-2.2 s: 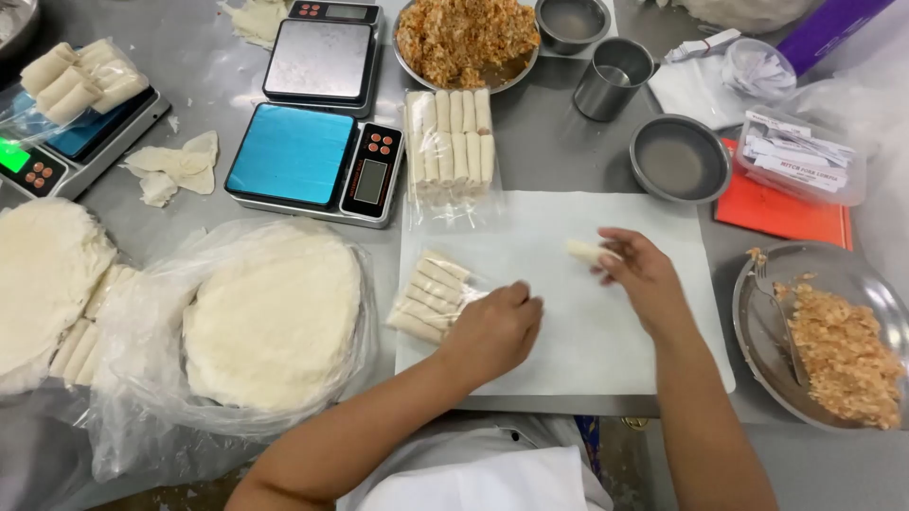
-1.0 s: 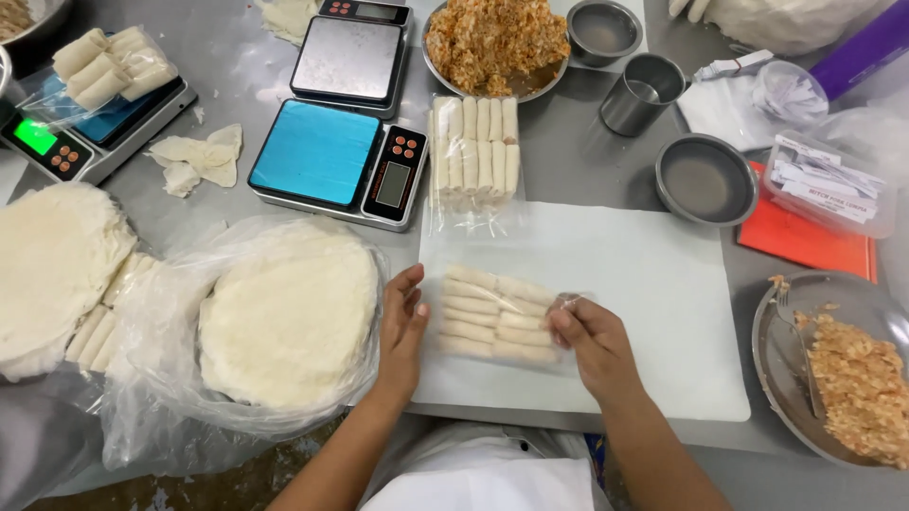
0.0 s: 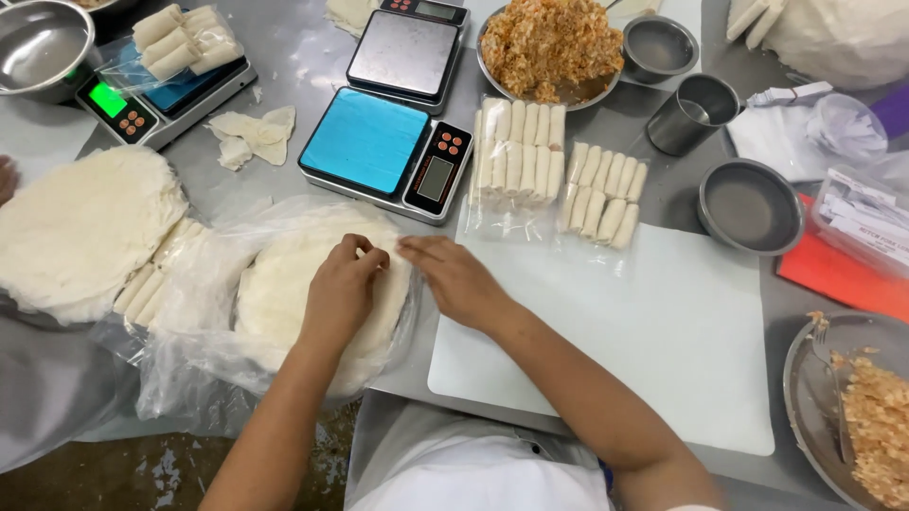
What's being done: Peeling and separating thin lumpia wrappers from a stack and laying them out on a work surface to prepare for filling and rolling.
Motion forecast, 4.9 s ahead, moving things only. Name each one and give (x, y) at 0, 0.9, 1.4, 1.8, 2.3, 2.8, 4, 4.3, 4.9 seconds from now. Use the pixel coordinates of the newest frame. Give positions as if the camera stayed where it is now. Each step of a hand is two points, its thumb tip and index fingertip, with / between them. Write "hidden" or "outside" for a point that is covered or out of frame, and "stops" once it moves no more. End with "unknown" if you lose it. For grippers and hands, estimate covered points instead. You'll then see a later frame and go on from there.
thick stack of lumpia wrappers: (321, 295) (319, 299) (331, 305) (357, 283) (368, 290) (379, 255) (340, 296) (335, 314) (341, 300)
crumpled clear plastic wrapper bag: (210, 305) (219, 325) (224, 333) (256, 336) (275, 319) (345, 326) (248, 357) stops
thin stack of lumpia wrappers: hidden hidden hidden hidden hidden hidden hidden (339, 257) (523, 328)
left hand: (373, 271)/(383, 270) (385, 380)/(321, 336) (272, 384)/(258, 362) (298, 366)/(271, 339) (346, 384)/(282, 324) (305, 357)/(286, 322) (306, 330)/(312, 305) (324, 361)/(338, 333) (482, 354)/(482, 318)
right hand: (424, 262)/(394, 251) (393, 327)/(355, 307) (376, 344)/(335, 323) (389, 339)/(350, 329) (347, 384)/(340, 320) (428, 251)/(429, 246) (380, 372)/(360, 327) (397, 232)/(392, 242) (528, 320)/(522, 312)

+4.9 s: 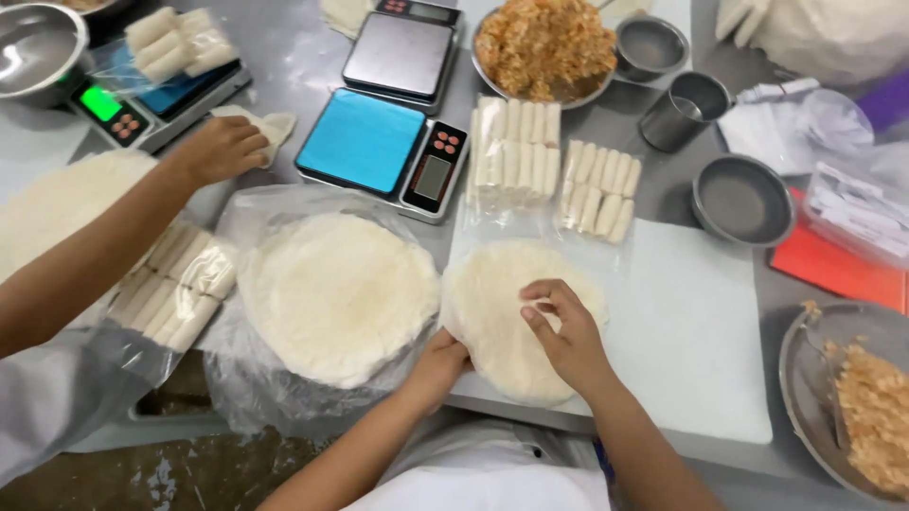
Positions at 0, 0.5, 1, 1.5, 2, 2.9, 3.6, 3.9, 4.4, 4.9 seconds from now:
thin stack of lumpia wrappers: (521, 315) (522, 315) (503, 295) (503, 301) (522, 329) (498, 317) (502, 309) (501, 307) (504, 319) (496, 337)
single thin lumpia wrapper: hidden hidden hidden (505, 293) (566, 330) (726, 348) (679, 333) stops
left hand: (481, 342)/(481, 307) (490, 354)/(488, 299) (460, 330)/(462, 303) (466, 339)/(469, 315) (472, 350)/(484, 312) (415, 340)/(421, 303) (464, 323)/(441, 295) (477, 337)/(451, 289) (446, 338)/(451, 300) (459, 316)/(459, 293)
right hand: (527, 307)/(521, 300) (503, 317)/(483, 314) (496, 347)/(511, 317) (492, 321)/(521, 323) (588, 300)/(595, 299) (791, 336)/(784, 291) (489, 339)/(479, 330) (473, 345)/(479, 315) (491, 306)/(488, 301) (472, 317)/(482, 305)

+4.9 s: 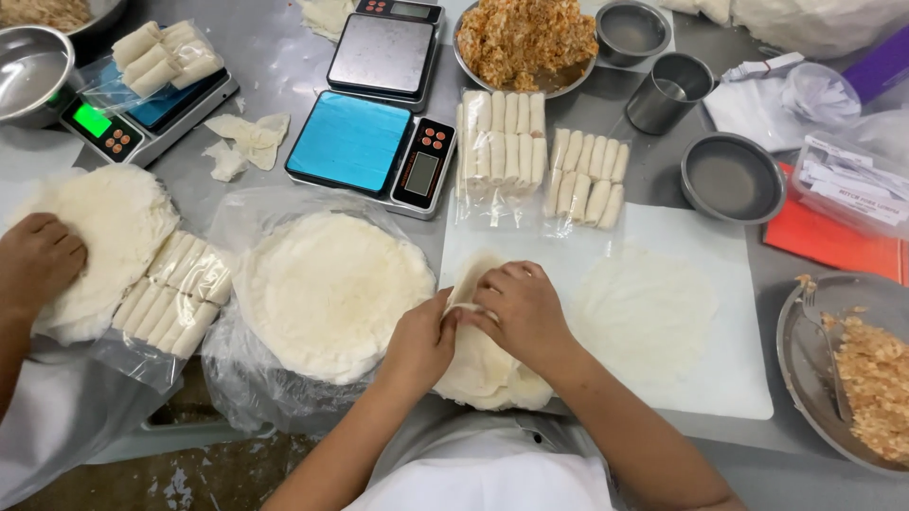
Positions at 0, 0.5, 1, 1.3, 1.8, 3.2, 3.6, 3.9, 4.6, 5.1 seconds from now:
thin stack of lumpia wrappers: (491, 334) (487, 339) (511, 333) (502, 304) (495, 305) (496, 337) (502, 341) (511, 338) (502, 323) (500, 328)
single thin lumpia wrapper: (483, 319) (491, 325) (561, 338) (766, 348) (649, 309) stops
left hand: (453, 315)/(453, 293) (446, 313)/(451, 292) (462, 306)/(458, 281) (444, 290)/(445, 288) (443, 341)/(430, 299) (462, 315)/(452, 292) (463, 306)/(460, 286) (471, 309)/(468, 285) (467, 306)/(461, 263) (464, 299)/(463, 260)
right hand: (467, 316)/(476, 303) (500, 295)/(508, 274) (612, 306)/(627, 317) (840, 329)/(880, 336) (701, 302)/(732, 285) (492, 301)/(490, 288) (512, 295)/(526, 291) (519, 319)/(538, 315) (513, 291)/(515, 274) (519, 280)/(536, 286)

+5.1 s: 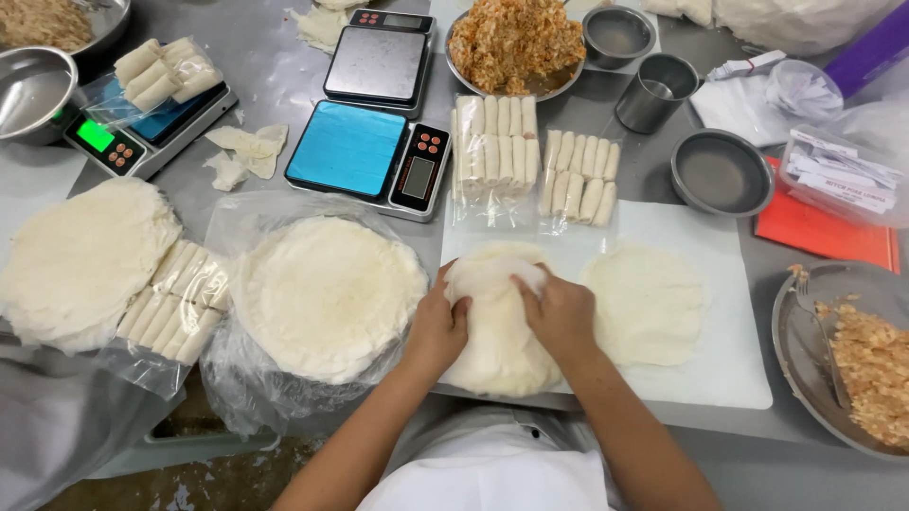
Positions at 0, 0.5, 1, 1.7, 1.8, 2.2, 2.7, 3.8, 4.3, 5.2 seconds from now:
thin stack of lumpia wrappers: (498, 326) (512, 321) (490, 298) (490, 294) (493, 291) (490, 292) (491, 289) (490, 276) (491, 269) (480, 279)
single thin lumpia wrapper: (501, 312) (670, 338) (789, 325) (638, 302) stops
left hand: (462, 299)/(460, 261) (471, 295)/(461, 256) (433, 283)/(428, 240) (439, 324)/(438, 298) (446, 321)/(442, 299) (469, 296)/(446, 268) (458, 327)/(440, 279) (463, 318)/(452, 278) (453, 296)/(446, 270) (444, 315)/(448, 273)
right hand: (516, 279)/(533, 285) (722, 314)/(745, 325) (829, 309)/(857, 314) (524, 312)/(540, 285) (450, 370)/(470, 314) (490, 322)/(477, 322) (465, 333)/(472, 324) (477, 301)/(468, 304) (468, 297)/(462, 301) (491, 316)/(492, 306)

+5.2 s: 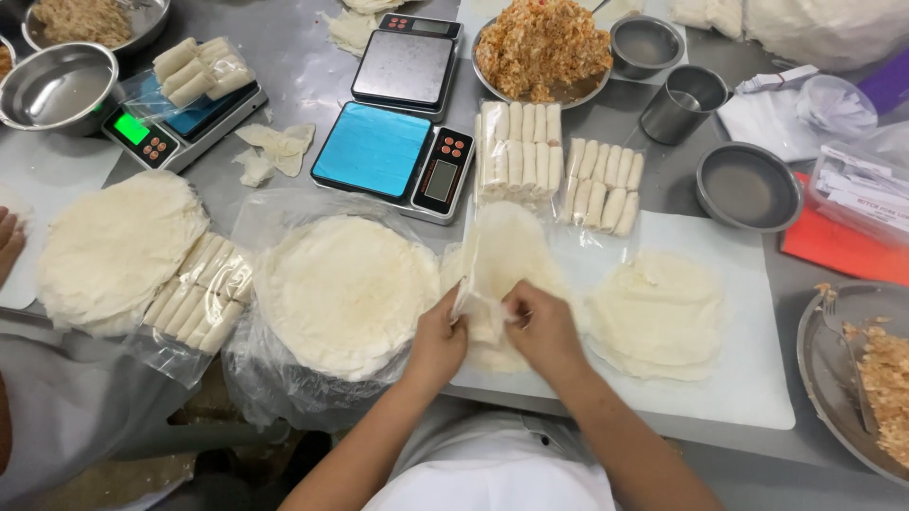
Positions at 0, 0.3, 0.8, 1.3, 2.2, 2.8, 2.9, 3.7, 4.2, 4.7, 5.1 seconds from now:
thin stack of lumpia wrappers: (500, 284) (496, 300) (505, 308) (521, 302) (513, 296) (498, 304) (499, 305) (486, 289) (470, 275) (455, 275) (452, 275)
single thin lumpia wrapper: (511, 284) (511, 294) (536, 325) (693, 349) (657, 300) (657, 300) (657, 300) (657, 300) (657, 300) hidden hidden
single thin lumpia wrapper: hidden hidden hidden hidden hidden (501, 298) (502, 299) (571, 306) (753, 324) (644, 304) (633, 302)
left hand: (463, 318)/(468, 277) (466, 326)/(486, 288) (485, 318)/(493, 304) (468, 287)/(457, 300) (466, 330)/(461, 297) (462, 338)/(482, 287) (464, 330)/(477, 288) (443, 260)/(441, 265) (408, 250)/(401, 258) (399, 319)/(397, 294) (413, 321)/(410, 295)
right hand: (509, 322)/(511, 311) (520, 304)/(516, 287) (558, 290)/(574, 290) (766, 328)/(799, 329) (509, 325)/(521, 303) (515, 324)/(507, 298) (505, 324)/(505, 305) (597, 275)/(616, 285) (808, 302)/(791, 289) (680, 284)/(728, 255) (458, 303)/(455, 305)

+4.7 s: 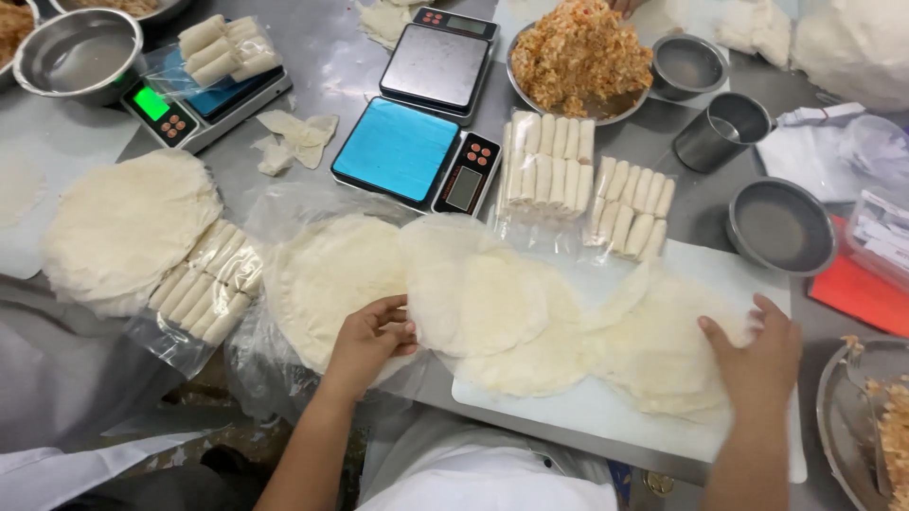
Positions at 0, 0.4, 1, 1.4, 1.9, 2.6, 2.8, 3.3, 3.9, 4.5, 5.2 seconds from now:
thin stack of lumpia wrappers: (480, 295) (476, 295) (471, 298) (447, 307) (457, 308) (446, 310) (539, 328) stops
single thin lumpia wrapper: hidden hidden hidden hidden (471, 292) (630, 333) (719, 343) (663, 336) stops
single thin lumpia wrapper: hidden hidden hidden hidden hidden hidden (422, 298) (413, 301) (478, 301) (617, 312) (894, 414)
single thin lumpia wrapper: hidden hidden hidden hidden hidden hidden (419, 298) (411, 301) (474, 300) (445, 322) (706, 339)
left hand: (411, 327)/(411, 300) (425, 330)/(424, 303) (443, 330)/(435, 301) (422, 320)/(411, 280) (429, 330)/(433, 293) (397, 271)/(389, 311) (397, 277)/(365, 272) (376, 322)/(365, 298) (456, 337)/(431, 305) (390, 278)/(399, 301) (666, 284)/(639, 306)
right hand: (705, 321)/(759, 298) (474, 318)/(470, 319) (467, 326)/(470, 328) (480, 328)/(463, 293) (488, 315)/(490, 283) (683, 308)/(731, 271) (774, 311)/(811, 287) (716, 325)/(765, 291) (517, 335)/(533, 300) (677, 279)/(687, 309) outside

